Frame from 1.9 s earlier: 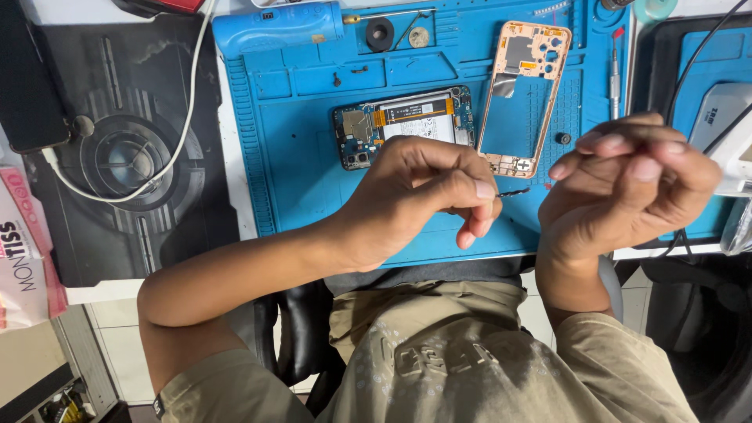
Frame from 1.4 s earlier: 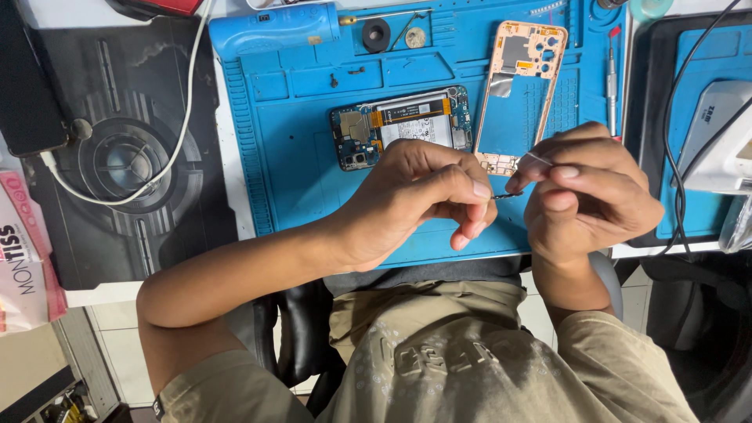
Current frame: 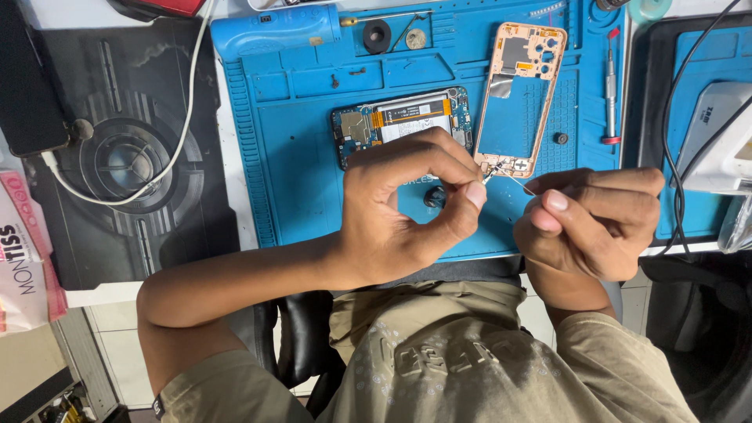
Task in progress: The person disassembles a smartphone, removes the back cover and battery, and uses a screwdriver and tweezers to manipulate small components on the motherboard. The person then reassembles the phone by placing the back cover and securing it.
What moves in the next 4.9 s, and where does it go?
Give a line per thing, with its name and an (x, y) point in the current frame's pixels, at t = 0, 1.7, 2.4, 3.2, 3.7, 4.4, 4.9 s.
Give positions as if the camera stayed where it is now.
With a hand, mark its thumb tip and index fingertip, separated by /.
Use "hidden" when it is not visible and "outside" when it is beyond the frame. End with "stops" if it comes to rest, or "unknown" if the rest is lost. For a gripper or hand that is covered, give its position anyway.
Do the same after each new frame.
small black flex cable: (491, 173) (491, 175) (491, 175) (491, 177) (500, 187) (501, 189) (501, 160)
red-handled needle tool: (541, 200) (533, 204) (536, 201) (560, 207) (623, 198) (601, 200) (557, 193)
left hand: (481, 189)/(463, 204) (479, 192)/(461, 207) (479, 191)/(460, 208) (479, 192)/(466, 211) (471, 180)/(469, 212) (474, 183)/(471, 215) (475, 178)/(480, 194)
right hand: (533, 197)/(544, 194) (518, 209)/(537, 196) (527, 199)/(543, 195) (555, 213)/(565, 193) (622, 209)/(622, 177) (598, 216)/(599, 180) (550, 191)/(562, 180)

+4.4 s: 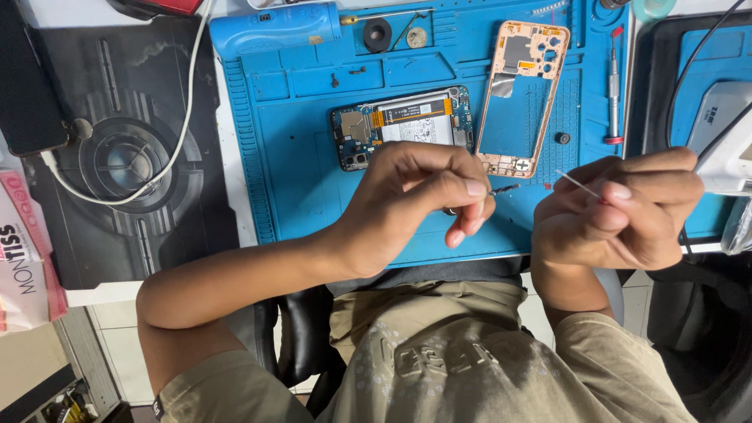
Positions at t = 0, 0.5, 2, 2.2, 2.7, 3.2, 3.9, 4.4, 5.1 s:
small black flex cable: (502, 190) (502, 160) (503, 159) (503, 158) (503, 159) (502, 160) (503, 164) (505, 189) (509, 189)
red-handled needle tool: (603, 201) (559, 193) (549, 196) (547, 196) (541, 198) (539, 198) (616, 209) (616, 199) (599, 198)
left hand: (475, 184)/(471, 216) (476, 179)/(481, 195) (478, 178)/(484, 189) (477, 178)/(480, 192) (478, 177)/(480, 193) (478, 176)/(479, 193) (472, 167)/(485, 196) (475, 175)/(471, 214) (478, 175)/(474, 214)
right hand: (600, 217)/(601, 180) (552, 192)/(564, 180) (540, 194)/(554, 189) (534, 196)/(550, 191) (528, 196)/(546, 195) (527, 194)/(543, 196) (616, 218)/(620, 194) (618, 215)/(626, 188) (585, 204)/(614, 203)

